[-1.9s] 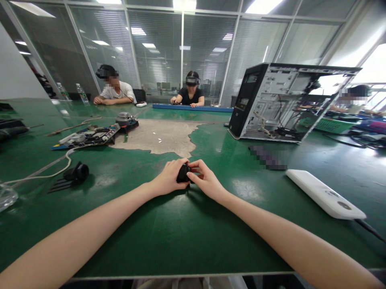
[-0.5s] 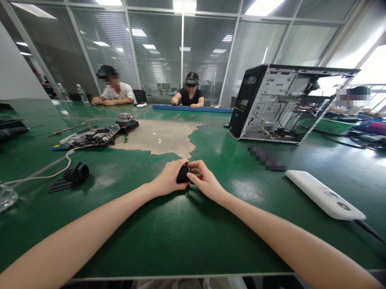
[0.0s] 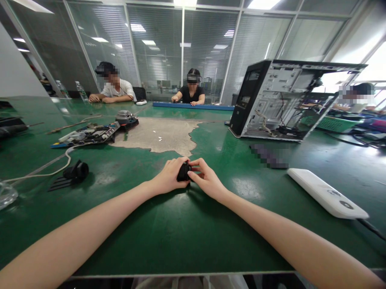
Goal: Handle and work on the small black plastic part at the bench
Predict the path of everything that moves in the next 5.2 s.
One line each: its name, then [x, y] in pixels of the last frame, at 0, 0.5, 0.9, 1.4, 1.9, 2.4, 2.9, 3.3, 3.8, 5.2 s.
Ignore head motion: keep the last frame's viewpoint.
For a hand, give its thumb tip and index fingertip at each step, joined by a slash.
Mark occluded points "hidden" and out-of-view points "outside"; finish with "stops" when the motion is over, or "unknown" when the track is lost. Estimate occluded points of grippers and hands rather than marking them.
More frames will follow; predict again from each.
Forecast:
left hand: [187, 181]/[191, 162] [187, 178]/[192, 161] [186, 175]/[192, 157] [185, 172]/[192, 155] [186, 172]/[193, 155] [186, 173]/[193, 156] [185, 174]/[192, 156] [185, 174]/[193, 156] [185, 176]/[192, 158] [188, 184]/[191, 164]
right hand: [189, 173]/[189, 167] [189, 171]/[190, 165] [190, 166]/[189, 159] [190, 165]/[189, 156] [191, 165]/[190, 157] [191, 165]/[190, 159] [190, 166]/[190, 159] [191, 166]/[191, 160] [191, 169]/[191, 162] [189, 176]/[191, 169]

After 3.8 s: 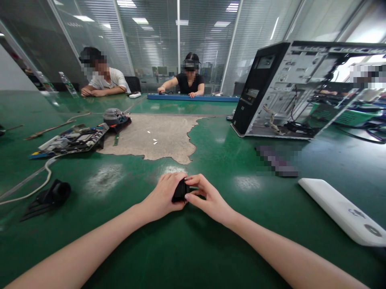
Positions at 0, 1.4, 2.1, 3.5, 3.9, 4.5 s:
black plastic housing: [179, 191] [178, 204] [179, 199] [176, 217] [177, 214] [176, 217]
black plastic ring nut: [187, 190] [185, 203] [187, 196] [186, 213] [187, 209] [185, 216]
left hand: [182, 198]/[189, 178] [185, 212]/[188, 189] [182, 206]/[189, 186] [185, 226]/[189, 200] [183, 222]/[191, 196] [183, 228]/[189, 200]
right hand: [188, 196]/[188, 186] [184, 210]/[187, 197] [185, 198]/[184, 189] [185, 215]/[185, 204] [186, 212]/[185, 203] [185, 223]/[186, 209]

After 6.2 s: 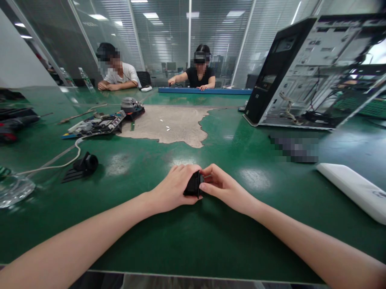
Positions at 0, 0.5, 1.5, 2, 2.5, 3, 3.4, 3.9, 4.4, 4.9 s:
right hand: [201, 186]/[201, 179] [200, 188]/[201, 178] [202, 184]/[203, 177] [202, 184]/[202, 177] [198, 182]/[199, 173] [199, 179]/[197, 172] [199, 181]/[198, 175] stops

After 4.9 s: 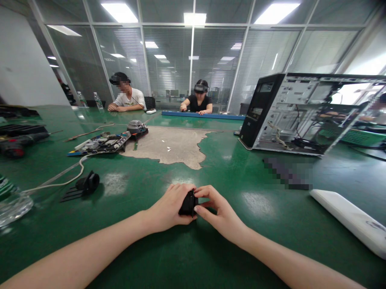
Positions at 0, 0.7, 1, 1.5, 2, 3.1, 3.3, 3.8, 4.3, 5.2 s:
black plastic ring nut: [196, 202] [196, 201] [196, 201] [202, 196] [195, 199] [194, 198] [194, 199] stops
right hand: [198, 208]/[196, 199] [197, 210]/[194, 195] [198, 209]/[197, 199] [200, 203]/[204, 192] [194, 207]/[197, 196] [193, 203]/[194, 194] [195, 203]/[195, 196] stops

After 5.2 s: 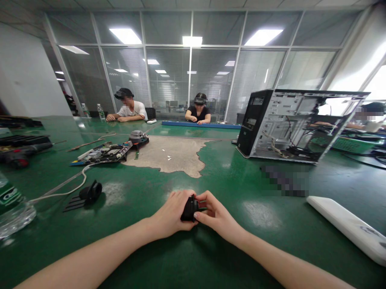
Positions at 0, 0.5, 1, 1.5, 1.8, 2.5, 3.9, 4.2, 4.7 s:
left hand: [193, 221]/[197, 198] [194, 221]/[197, 198] [193, 222]/[197, 199] [194, 224]/[196, 199] [194, 223]/[196, 199] [193, 223]/[196, 199] [193, 222]/[196, 198] [193, 223]/[195, 190] [191, 222]/[192, 197]

